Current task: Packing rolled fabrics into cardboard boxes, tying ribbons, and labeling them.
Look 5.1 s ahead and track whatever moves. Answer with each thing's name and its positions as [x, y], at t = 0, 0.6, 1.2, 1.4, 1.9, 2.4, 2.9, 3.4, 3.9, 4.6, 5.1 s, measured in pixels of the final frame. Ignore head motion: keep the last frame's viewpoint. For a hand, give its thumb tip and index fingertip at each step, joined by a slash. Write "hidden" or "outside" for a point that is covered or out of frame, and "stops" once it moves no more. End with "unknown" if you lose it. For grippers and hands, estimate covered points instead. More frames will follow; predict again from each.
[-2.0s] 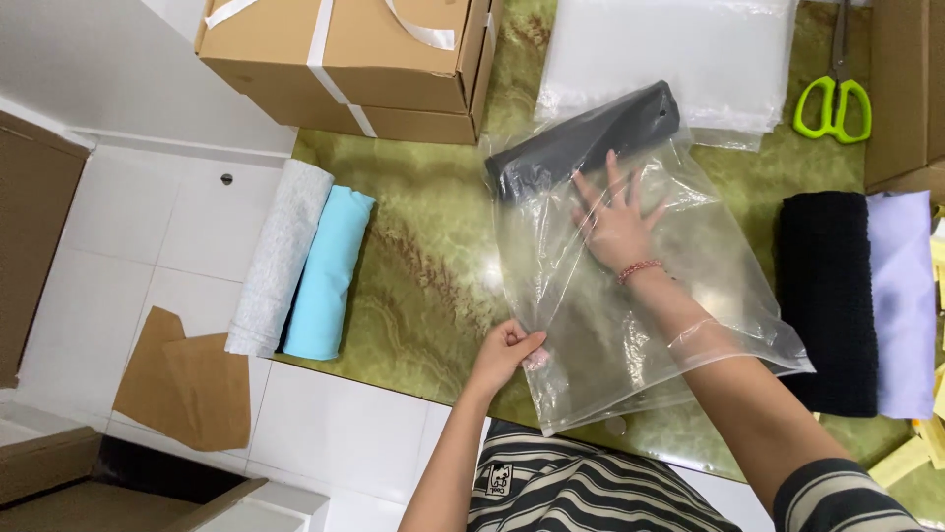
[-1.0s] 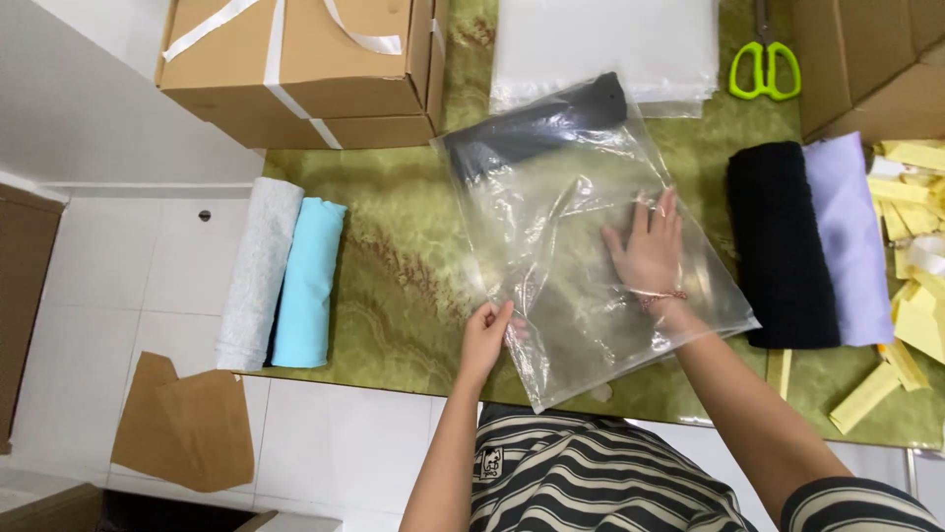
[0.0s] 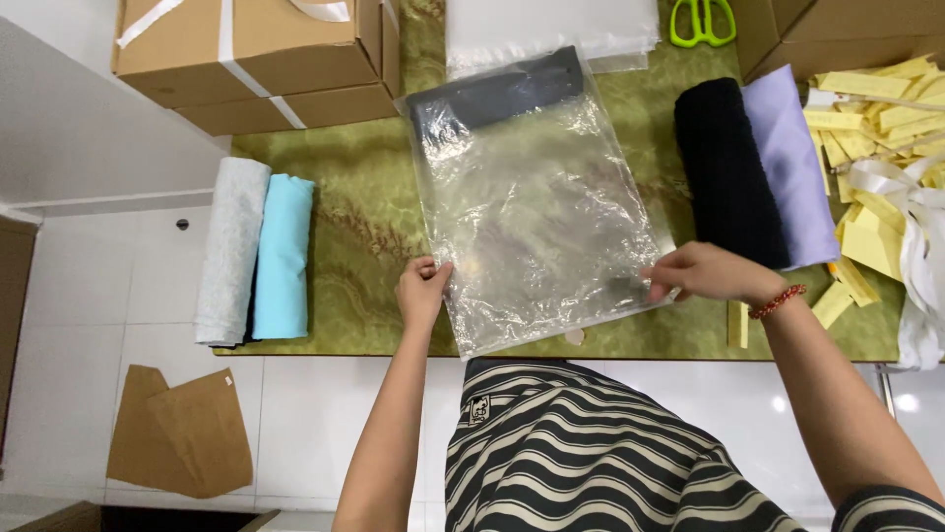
left hand: [451, 267]/[434, 262] [486, 166]/[454, 130] [484, 179]/[459, 151] [484, 176]/[461, 148] [481, 192]/[456, 169] [443, 277]/[429, 249] [438, 300]/[428, 270] [440, 299]/[437, 278] [458, 287]/[451, 275] [460, 294]/[457, 296] [464, 295]/[464, 294]
right hand: [643, 276]/[643, 297] [495, 151]/[493, 118] [504, 165]/[497, 139] [553, 145]/[550, 120] [495, 229]/[487, 197] [596, 245]/[594, 212] [476, 382]/[460, 335] [459, 328]/[461, 317] [461, 292]/[464, 297] [463, 288]/[471, 295] [468, 298]/[476, 305]

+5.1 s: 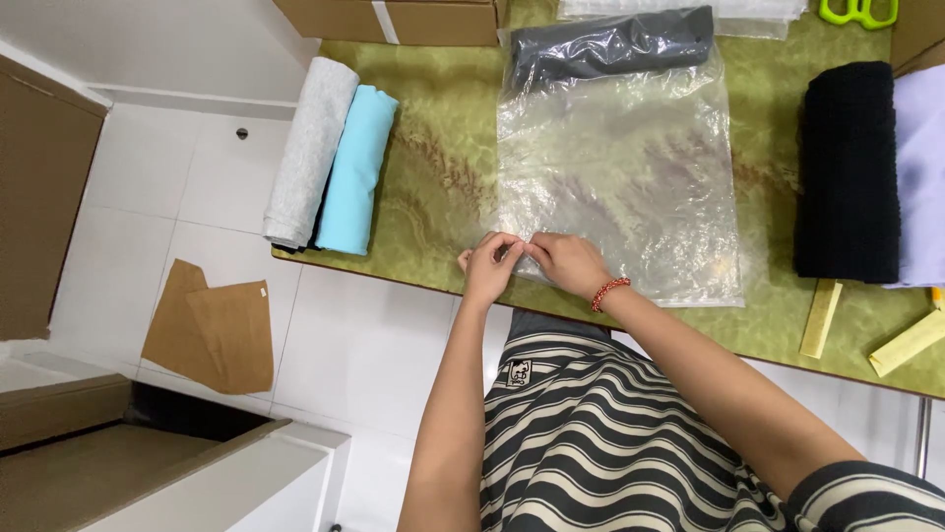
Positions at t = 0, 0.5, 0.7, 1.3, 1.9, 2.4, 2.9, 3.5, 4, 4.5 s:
clear plastic bag with dark fabric roll: [617, 160] [612, 157] [615, 155] [612, 171] [611, 172] [642, 35] [660, 67] [621, 162] [624, 191] [625, 193]
left hand: [525, 245]/[524, 245] [498, 237]/[499, 235] [500, 238]/[502, 238] [498, 183]/[484, 172] [495, 150]/[488, 153] outside [511, 54]/[518, 59] [511, 218]/[501, 224] [506, 231]/[498, 256] [510, 208]/[507, 214]
right hand: [530, 248]/[536, 258] [706, 288]/[713, 288] [726, 291]/[731, 295] [719, 179]/[739, 159] [732, 157]/[728, 160] outside [819, 90]/[805, 97] [732, 226]/[727, 237] [728, 268]/[735, 268] [742, 200]/[754, 200]

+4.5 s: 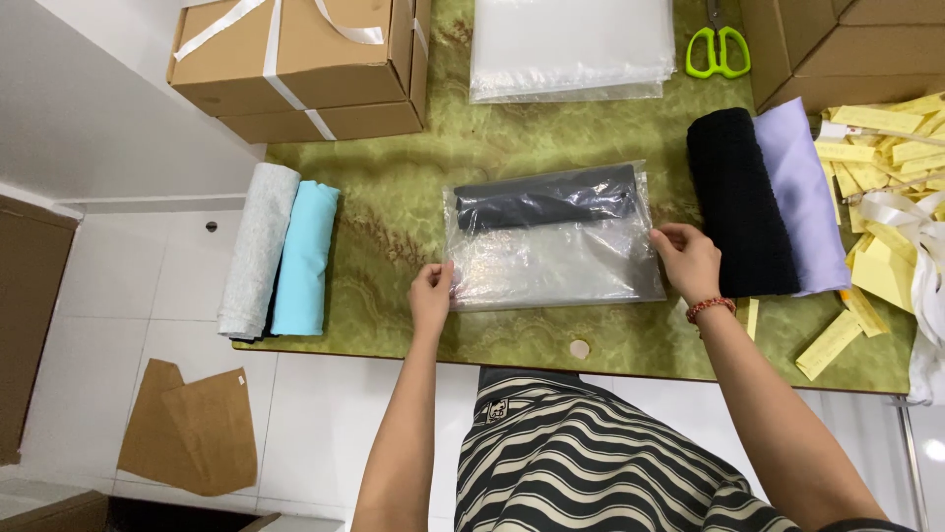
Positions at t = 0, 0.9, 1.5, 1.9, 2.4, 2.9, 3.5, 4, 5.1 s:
left hand: [452, 264]/[451, 270] [453, 275]/[454, 280] [454, 285]/[447, 284] [488, 174]/[473, 153] outside outside unknown
right hand: [650, 229]/[663, 227] [648, 239]/[650, 244] [653, 266]/[668, 246] [734, 133]/[750, 105] unknown

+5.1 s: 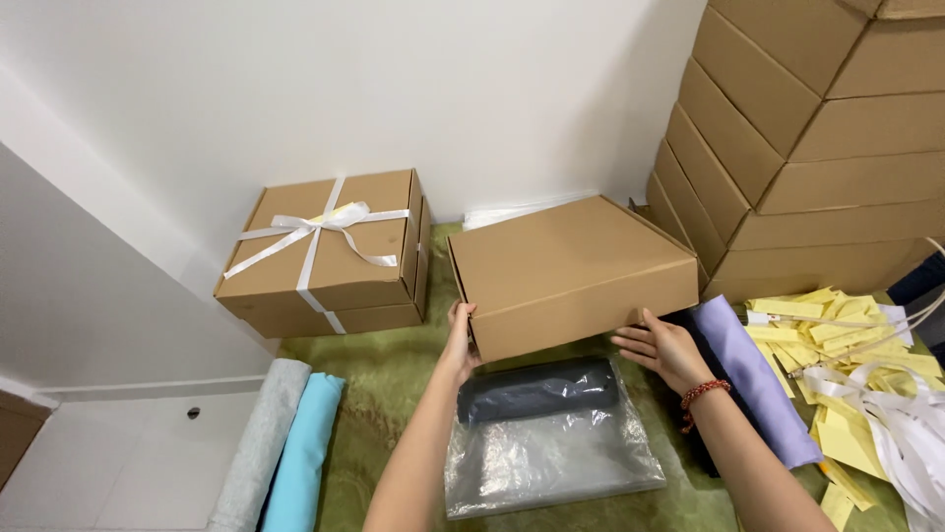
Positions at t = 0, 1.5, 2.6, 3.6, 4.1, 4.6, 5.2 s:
clear plastic bag with dark fabric roll: [549, 436] [549, 436] [549, 436] [553, 441] [560, 321] [547, 295] [543, 325]
plain brown cardboard mailer box: [570, 276] [544, 249] [533, 267] [533, 267] [533, 267] [533, 267] [531, 253]
left hand: [473, 300]/[459, 302] [438, 309]/[434, 304] [477, 378]/[445, 361] [483, 409]/[456, 411] [468, 294]/[449, 286] [478, 257]/[456, 256] [443, 311]/[428, 298]
right hand: [639, 308]/[642, 323] [556, 113]/[578, 105] [631, 328]/[623, 317] [612, 390]/[620, 398] [631, 264]/[632, 270] [595, 237]/[605, 238] [598, 144]/[610, 139]

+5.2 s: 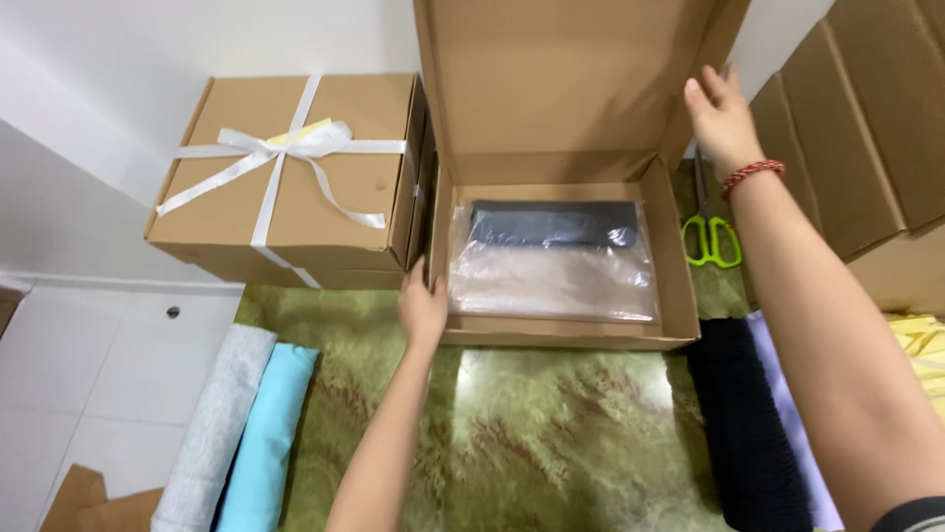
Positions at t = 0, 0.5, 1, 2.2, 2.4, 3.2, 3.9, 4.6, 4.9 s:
plain brown cardboard mailer box: [561, 229] [566, 253] [580, 335] [582, 394] [581, 393] [571, 381] [567, 392] [603, 355] [608, 384]
left hand: [437, 278]/[420, 257] [433, 303]/[433, 315] [428, 370]/[432, 388] [412, 440]/[417, 419] [413, 441]/[417, 417] [433, 424]/[422, 399] [416, 408]/[415, 370] [334, 342]/[349, 297] [316, 301]/[348, 235]
right hand: [689, 80]/[704, 70] [718, 146]/[715, 135] [743, 313]/[738, 279] [743, 529]/[739, 530] [748, 531]/outside [738, 486]/[723, 463] [714, 396]/[708, 368] [890, 329]/[808, 268] [925, 316]/[817, 245]

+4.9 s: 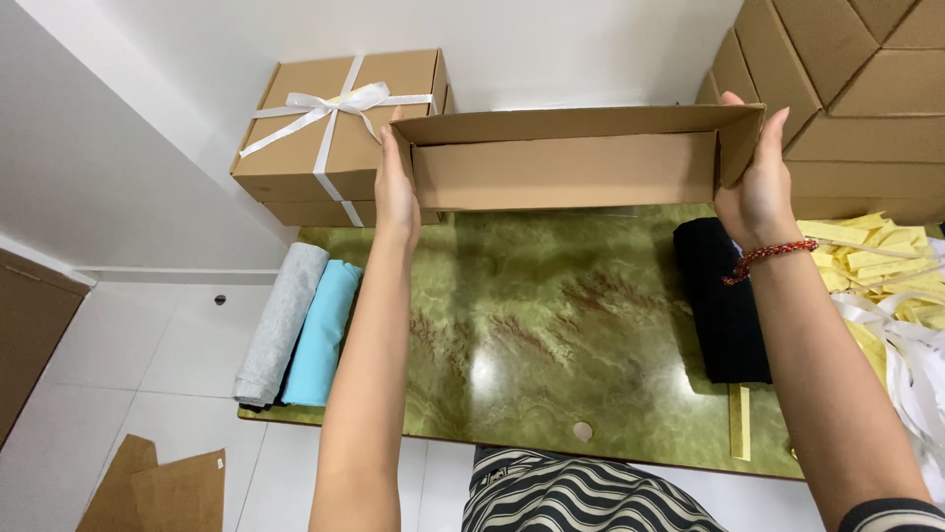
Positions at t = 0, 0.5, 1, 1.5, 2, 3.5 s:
plain brown cardboard mailer box: [570, 163] [567, 150] [566, 147] [563, 154] [565, 179] [569, 234]
left hand: [380, 128]/[397, 105] [382, 125]/[409, 105] [386, 127]/[383, 123] [384, 129]/[419, 124] [400, 177]/[410, 167] [450, 255]/[451, 255]
right hand: [784, 113]/[723, 95] [779, 92]/[720, 79] [768, 86]/[718, 73] [772, 91]/[703, 86] [724, 154]/[692, 147] [682, 267]/[686, 266]

